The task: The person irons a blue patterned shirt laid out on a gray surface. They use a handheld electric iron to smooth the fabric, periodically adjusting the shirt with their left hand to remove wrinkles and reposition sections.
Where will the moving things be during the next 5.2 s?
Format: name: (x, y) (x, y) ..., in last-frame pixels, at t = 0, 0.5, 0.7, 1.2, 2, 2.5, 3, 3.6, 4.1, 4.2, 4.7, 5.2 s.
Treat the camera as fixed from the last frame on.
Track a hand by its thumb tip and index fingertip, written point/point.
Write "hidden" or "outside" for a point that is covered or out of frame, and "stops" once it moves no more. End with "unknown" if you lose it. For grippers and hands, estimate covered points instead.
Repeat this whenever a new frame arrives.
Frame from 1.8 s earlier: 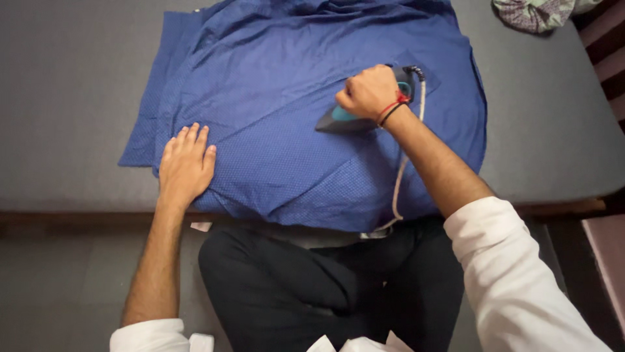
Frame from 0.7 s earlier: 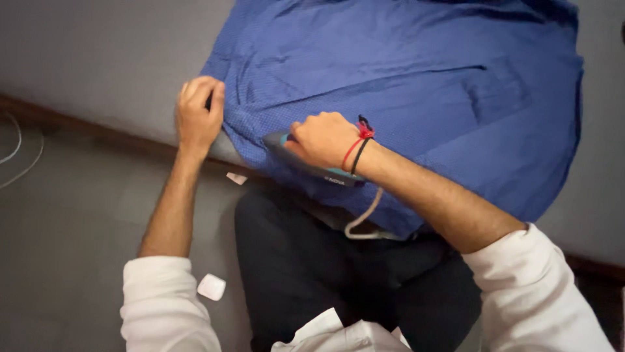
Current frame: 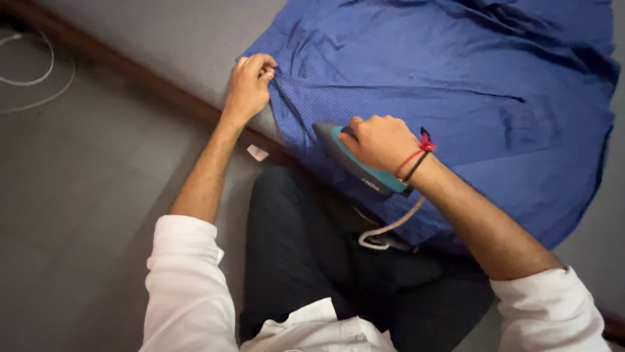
teal and gray electric iron: (361, 162) (319, 128) (327, 135) (449, 148) (483, 127) (505, 156) (543, 148) (551, 147) (566, 166) (566, 173) (556, 144) (562, 159)
left hand: (271, 73)/(273, 65) (265, 82)/(273, 61) (269, 85)/(274, 65) (283, 86)/(289, 60) (334, 88)/(328, 59) (335, 88)/(331, 61) stops
right hand: (339, 135)/(358, 133) (296, 95)/(315, 97) (302, 104)/(320, 107) (436, 112)/(450, 114) (495, 81)/(504, 96) (498, 125)/(512, 124) (541, 120)/(556, 113) (547, 120)/(563, 112) (563, 135)/(578, 122) (563, 148)/(578, 133) (558, 119)/(570, 111) (552, 134)/(560, 117)

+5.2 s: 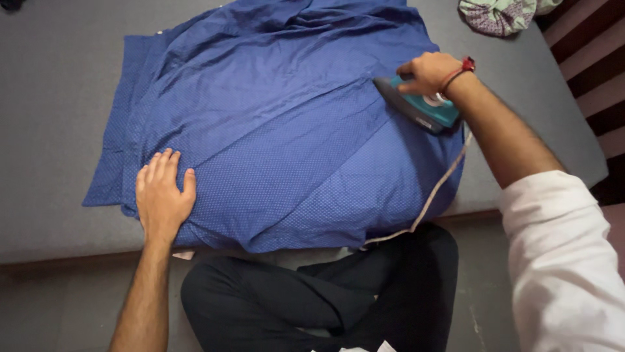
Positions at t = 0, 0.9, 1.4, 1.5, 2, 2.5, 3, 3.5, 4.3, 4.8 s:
teal and gray electric iron: (422, 104) (412, 95) (418, 106) (425, 115) (405, 89) (426, 105) (425, 104) (404, 89) (400, 90) (420, 101)
right hand: (400, 90)/(399, 72) (392, 79)/(397, 64) (398, 89)/(404, 75) (402, 97)/(407, 80) (386, 65)/(398, 57) (407, 86)/(418, 72) (405, 82)/(415, 67) (388, 70)/(397, 60) (382, 70)/(393, 62) (399, 80)/(410, 67)

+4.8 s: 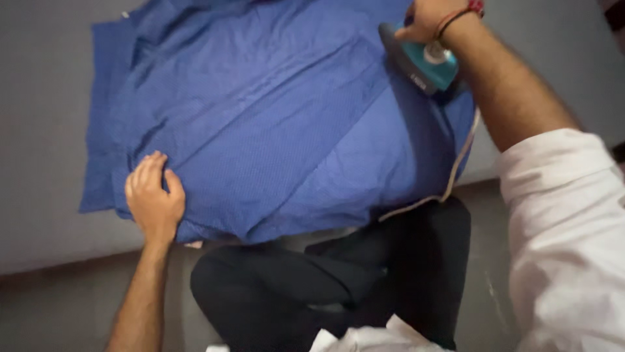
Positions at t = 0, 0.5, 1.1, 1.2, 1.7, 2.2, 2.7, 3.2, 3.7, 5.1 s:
teal and gray electric iron: (423, 59) (417, 56) (410, 52) (402, 44) (416, 66) (398, 44) (417, 64) (400, 54) (399, 61) (409, 64)

